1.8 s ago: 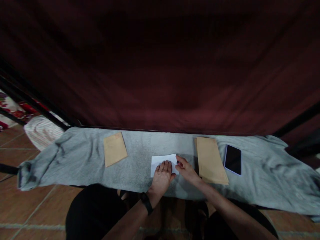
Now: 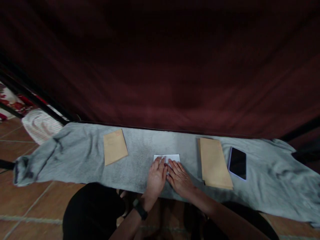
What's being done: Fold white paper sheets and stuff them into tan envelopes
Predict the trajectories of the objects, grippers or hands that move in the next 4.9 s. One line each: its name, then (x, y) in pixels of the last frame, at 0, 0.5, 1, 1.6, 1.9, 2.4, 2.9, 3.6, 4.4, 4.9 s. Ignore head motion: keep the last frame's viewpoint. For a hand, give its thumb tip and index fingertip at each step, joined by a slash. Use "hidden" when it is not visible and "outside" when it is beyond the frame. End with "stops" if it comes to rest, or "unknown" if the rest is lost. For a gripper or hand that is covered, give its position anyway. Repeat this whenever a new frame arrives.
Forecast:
left hand: (164, 168)/(164, 160) (163, 168)/(160, 157) (159, 168)/(158, 158) (169, 172)/(170, 160) (164, 173)/(166, 161) (162, 175)/(162, 162) (162, 175)/(162, 162) (159, 165)/(155, 159) (163, 168)/(156, 156) (160, 166)/(160, 156)
right hand: (169, 177)/(166, 167) (175, 169)/(175, 157) (170, 173)/(168, 161) (174, 169)/(172, 158) (173, 169)/(173, 158) (180, 168)/(179, 157) (169, 185)/(167, 171) (167, 179)/(171, 165) (178, 160)/(175, 160) (178, 165)/(176, 166)

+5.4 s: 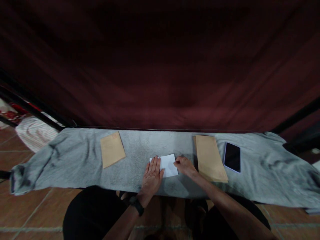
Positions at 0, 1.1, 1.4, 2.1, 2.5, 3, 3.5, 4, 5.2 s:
folded white paper sheet: (165, 166) (164, 166) (164, 167) (165, 167) (165, 166) (164, 167) (162, 167) (154, 164) (166, 165)
left hand: (162, 170)/(160, 160) (164, 174)/(164, 162) (159, 173)/(159, 161) (166, 176)/(165, 163) (166, 177)/(165, 164) (168, 178)/(164, 164) (178, 176)/(172, 162) (161, 170)/(166, 160) (169, 170)/(166, 159)
right hand: (177, 162)/(175, 164) (173, 169)/(172, 157) (172, 171)/(172, 159) (175, 172)/(174, 160) (172, 183)/(170, 169) (176, 163)/(173, 155) (175, 161)/(172, 160) (176, 158)/(172, 158) (178, 163)/(176, 158)

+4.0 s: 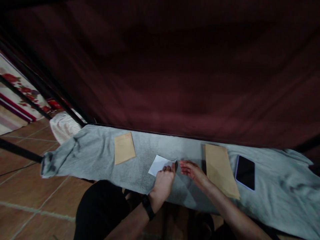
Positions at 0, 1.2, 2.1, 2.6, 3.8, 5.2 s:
folded white paper sheet: (162, 167) (174, 171) stops
tan envelope: (124, 147) (124, 147) (124, 147) (124, 147) (122, 148) (138, 156)
left hand: (168, 174)/(174, 165) (177, 176)/(174, 164) (171, 177)/(169, 165) (170, 176)/(168, 164) (130, 164)/(128, 156) (170, 194)/(171, 178)
right hand: (184, 164)/(181, 164) (185, 170)/(184, 164) (175, 178)/(174, 166) (179, 176)/(179, 164) (173, 179)/(173, 168) (175, 179)/(175, 168)

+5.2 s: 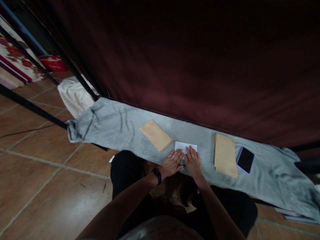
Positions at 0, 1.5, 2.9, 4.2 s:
left hand: (183, 167)/(184, 155) (181, 164)/(183, 153) (181, 165)/(183, 154) (180, 155)/(181, 145)
right hand: (187, 157)/(187, 149) (194, 156)/(195, 148) (191, 165)/(192, 156) (187, 154)/(188, 147)

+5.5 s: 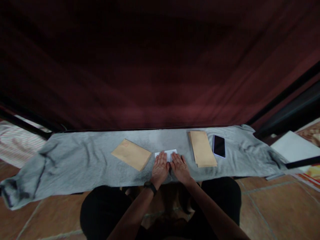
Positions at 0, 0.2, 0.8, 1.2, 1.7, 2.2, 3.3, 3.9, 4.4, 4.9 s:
tan envelope: (132, 155) (132, 155) (132, 155) (132, 155) (132, 155) (132, 155) (132, 155) (131, 154) (139, 158) (143, 166)
left hand: (166, 164)/(166, 154) (165, 164)/(166, 154) (167, 166)/(163, 155) (166, 167)/(162, 156) (160, 173)/(157, 162) (156, 171)/(163, 164) (160, 164)/(160, 160) (144, 168)/(144, 162) (151, 171)/(153, 167) (151, 180)/(153, 158)
right hand: (172, 163)/(171, 155) (169, 161)/(167, 154) (174, 161)/(173, 152) (178, 162)/(178, 152) (173, 169)/(172, 159) (175, 168)/(174, 160) (176, 156)/(173, 150) (174, 167)/(173, 158) (158, 163)/(155, 160) unknown

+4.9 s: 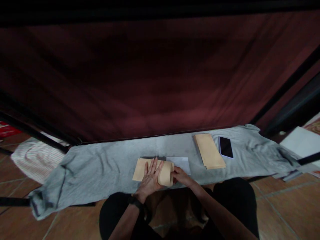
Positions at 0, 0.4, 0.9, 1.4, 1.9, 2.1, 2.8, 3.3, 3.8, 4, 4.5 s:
tan envelope: (153, 171) (159, 174) (160, 173) (161, 178) (152, 172) (152, 172) (153, 173) (156, 172) (159, 172) stops
left hand: (162, 185)/(162, 163) (161, 188)/(161, 163) (164, 179)/(163, 163) (162, 188)/(163, 168) (154, 180)/(151, 162) (155, 180)/(151, 162) (155, 182)/(151, 163) (158, 182)/(155, 162) (160, 182)/(158, 162) stops

